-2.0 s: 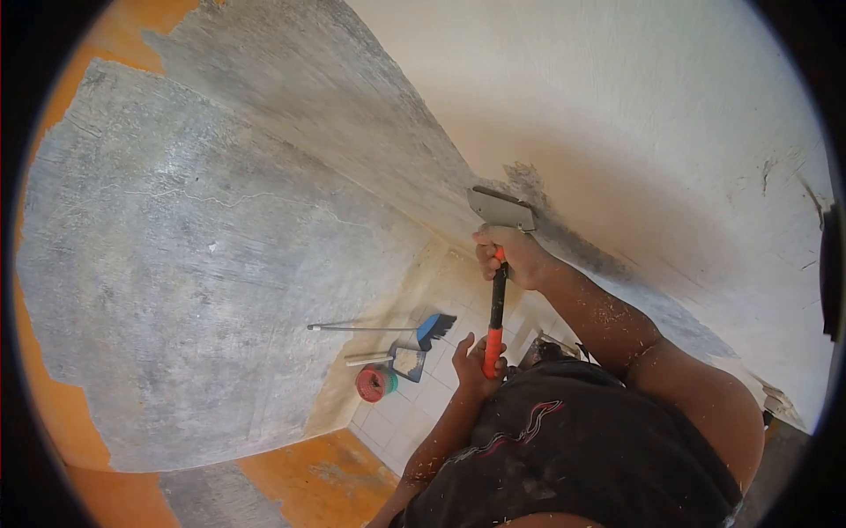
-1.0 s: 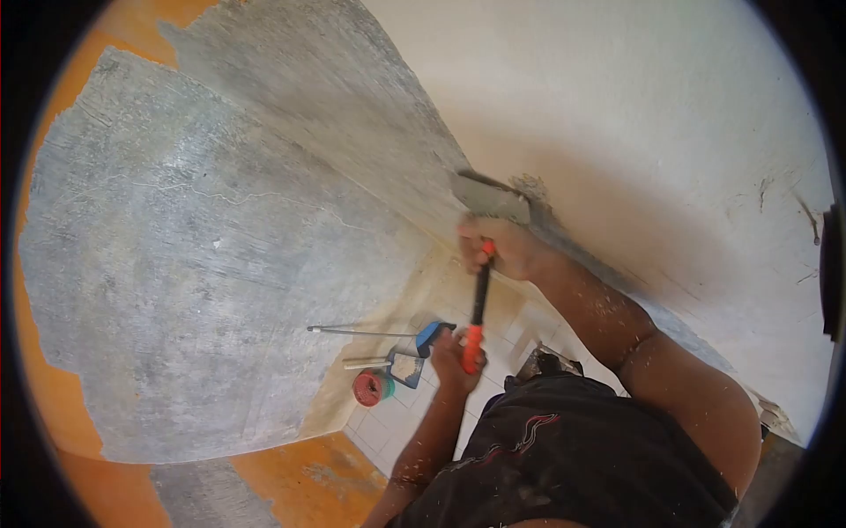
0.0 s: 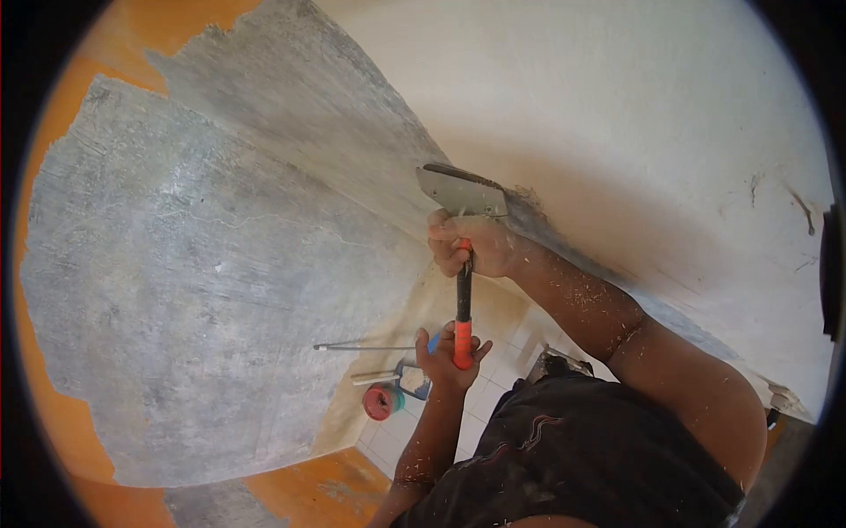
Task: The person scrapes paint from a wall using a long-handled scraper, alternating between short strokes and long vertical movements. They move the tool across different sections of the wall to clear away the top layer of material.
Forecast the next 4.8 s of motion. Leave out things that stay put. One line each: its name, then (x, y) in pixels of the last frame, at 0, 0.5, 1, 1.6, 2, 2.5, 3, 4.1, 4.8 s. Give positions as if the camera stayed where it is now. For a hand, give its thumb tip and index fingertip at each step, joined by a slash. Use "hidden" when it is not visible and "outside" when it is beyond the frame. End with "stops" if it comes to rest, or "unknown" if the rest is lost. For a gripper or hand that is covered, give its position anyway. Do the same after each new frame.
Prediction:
long scraper with black and orange handle: (465, 267) (462, 276) (470, 282) (488, 297) (477, 298) (480, 300) (472, 290) (451, 276) (469, 284)
left hand: (424, 334)/(460, 326) (419, 338)/(453, 331) (428, 338)/(452, 335) (452, 344)/(473, 345) (437, 347)/(458, 348) (445, 346)/(465, 346) (428, 345)/(461, 337) (385, 343)/(420, 329) (414, 340)/(450, 329)
right hand: (440, 230)/(467, 241) (439, 234)/(467, 245) (448, 238)/(476, 251) (460, 244)/(484, 256) (453, 244)/(476, 257) (453, 248)/(477, 262) (444, 235)/(466, 251) (435, 224)/(459, 246) (441, 233)/(465, 253)

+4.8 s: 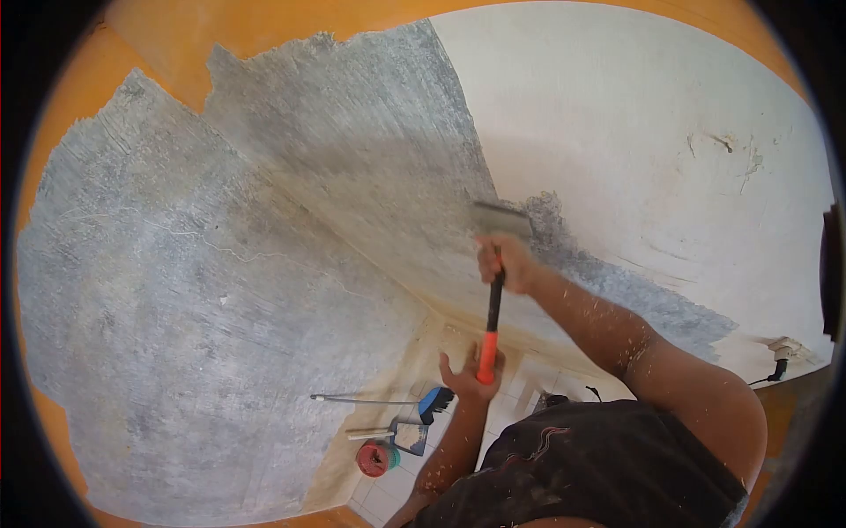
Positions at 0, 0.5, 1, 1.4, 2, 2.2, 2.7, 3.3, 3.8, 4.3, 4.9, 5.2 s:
long scraper with black and orange handle: (496, 292) (495, 279) (493, 274) (500, 280) (512, 292) (520, 290) (501, 283) (483, 285) (487, 296) (501, 307) (516, 288) (518, 317)
left hand: (442, 354)/(473, 344) (442, 348)/(476, 337) (439, 345)/(472, 334) (448, 348)/(481, 342) (463, 357)/(501, 346) (475, 351)/(516, 343) (455, 352)/(490, 340) (418, 360)/(446, 349) (428, 363)/(457, 351) (459, 362)/(495, 353) (468, 358)/(504, 346) (478, 373)/(514, 364)
right hand: (475, 242)/(496, 257) (476, 231)/(498, 244) (474, 223)/(498, 238) (483, 232)/(505, 244) (489, 244)/(510, 255) (495, 237)/(515, 248) (481, 231)/(506, 246) (471, 236)/(490, 250) (472, 243)/(494, 259) (477, 258)/(503, 272) (490, 239)/(515, 253) (493, 264)/(517, 278)

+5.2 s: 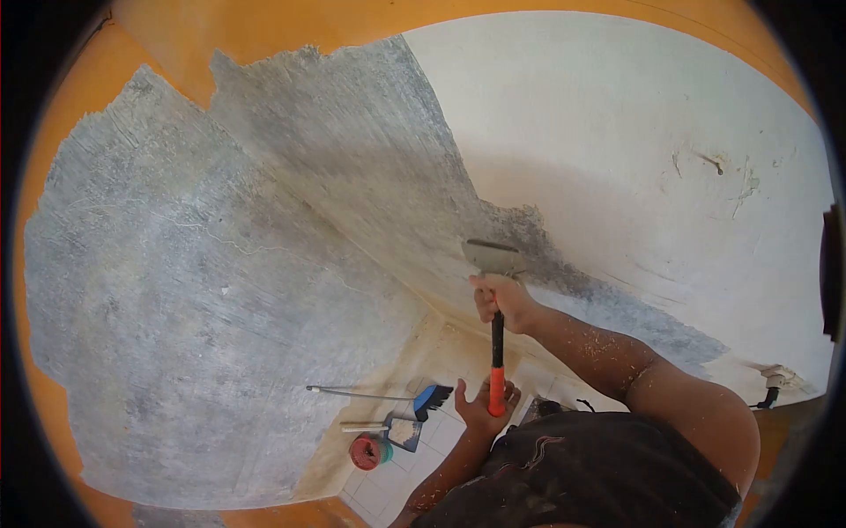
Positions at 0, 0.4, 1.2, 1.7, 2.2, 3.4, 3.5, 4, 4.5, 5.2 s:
long scraper with black and orange handle: (498, 326) (505, 315) (506, 304) (504, 318) (490, 323) (474, 307) (473, 309) (467, 281) (461, 273) (487, 320)
left hand: (458, 378)/(495, 371) (463, 375)/(503, 365) (462, 377)/(498, 364) (455, 379)/(495, 365) (438, 381)/(470, 373) (415, 365)/(444, 353) (420, 362)/(451, 351) (406, 346)/(436, 336) (396, 340)/(427, 332) (438, 369)/(469, 364)
right hand: (473, 273)/(497, 288) (481, 261)/(502, 276) (482, 247)/(497, 260) (482, 245)/(499, 260) (472, 264)/(485, 276) (456, 251)/(471, 265) (455, 253)/(468, 263) (447, 235)/(463, 248) (445, 220)/(468, 238) (468, 265)/(490, 282)

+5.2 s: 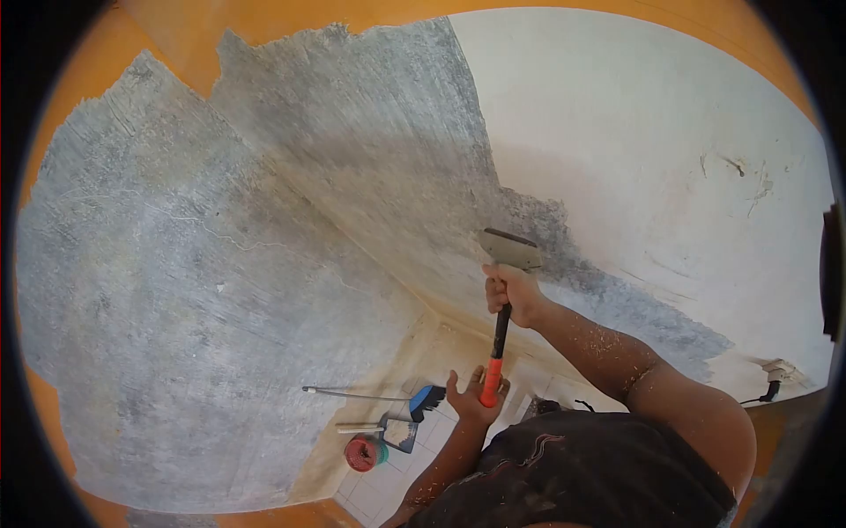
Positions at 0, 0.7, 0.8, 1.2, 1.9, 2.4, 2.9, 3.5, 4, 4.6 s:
long scraper with black and orange handle: (504, 317) (520, 271) (521, 291) (520, 282) (522, 288) (521, 273) (512, 285) (515, 318) (526, 297) (523, 278)
left hand: (450, 368)/(481, 363) (459, 344)/(496, 333) (466, 359)/(503, 349) (459, 358)/(494, 346) (469, 360)/(506, 349) (464, 352)/(504, 337) (448, 366)/(481, 355) (456, 379)/(487, 371) (456, 364)/(487, 358) (458, 355)/(495, 341)
right hand: (487, 261)/(510, 278) (502, 215)/(527, 235) (502, 239)/(526, 257) (503, 229)/(526, 248) (500, 240)/(521, 255) (502, 224)/(524, 239) (499, 231)/(517, 247) (500, 257)/(520, 274) (513, 245)/(534, 262) (510, 224)/(539, 245)

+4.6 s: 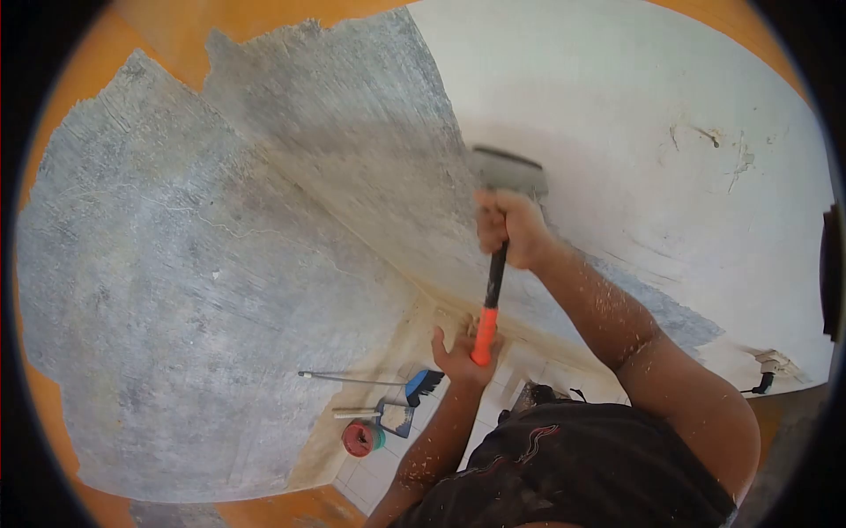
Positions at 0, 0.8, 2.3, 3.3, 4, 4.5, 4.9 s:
long scraper with black and orange handle: (498, 256) (503, 270) (516, 289) (508, 270) (510, 282) (498, 265) (500, 265)
left hand: (437, 333)/(475, 321) (477, 333)/(491, 339) (519, 345)/(517, 364) (516, 333)/(513, 355) (510, 337)/(507, 355) (500, 328)/(495, 347) (501, 332)/(499, 352)
right hand: (480, 202)/(510, 223) (488, 213)/(512, 231) (495, 243)/(518, 253) (489, 224)/(513, 232) (490, 232)/(515, 244) unknown

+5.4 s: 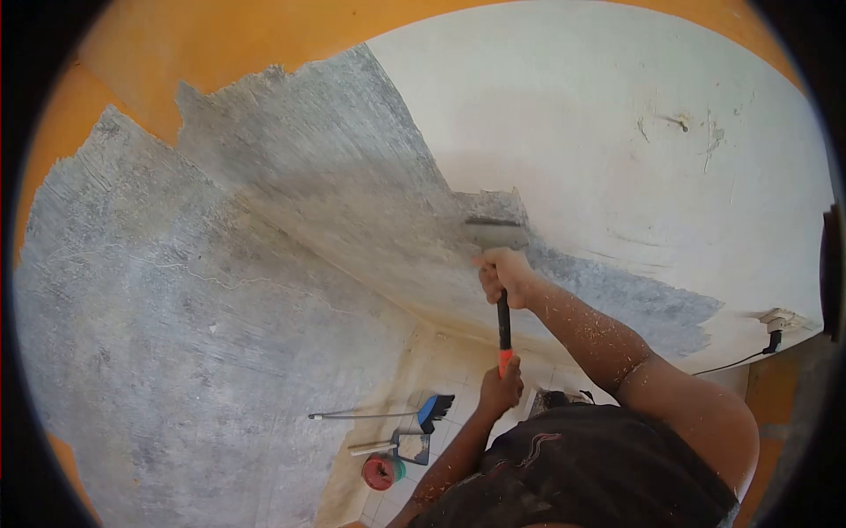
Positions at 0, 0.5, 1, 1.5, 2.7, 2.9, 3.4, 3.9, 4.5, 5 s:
long scraper with black and orange handle: (504, 302) (484, 289) (459, 277) (465, 290) (480, 291) (461, 275) (471, 291) (461, 287) (424, 262) (428, 266)
left hand: (516, 356)/(515, 376) (500, 344)/(501, 370) (472, 335)/(474, 361) (474, 345)/(474, 372) (488, 343)/(489, 370) (475, 336)/(472, 365) (481, 343)/(480, 372) (470, 338)/(472, 368) (437, 326)/(440, 357) (444, 333)/(445, 362)
right hand: (474, 252)/(498, 260) (450, 245)/(475, 249) (430, 232)/(456, 239) (439, 242)/(462, 250) (445, 237)/(471, 244) (436, 227)/(463, 238) (437, 240)/(464, 247) (427, 238)/(454, 246) (400, 213)/(425, 219) (402, 211)/(431, 222)

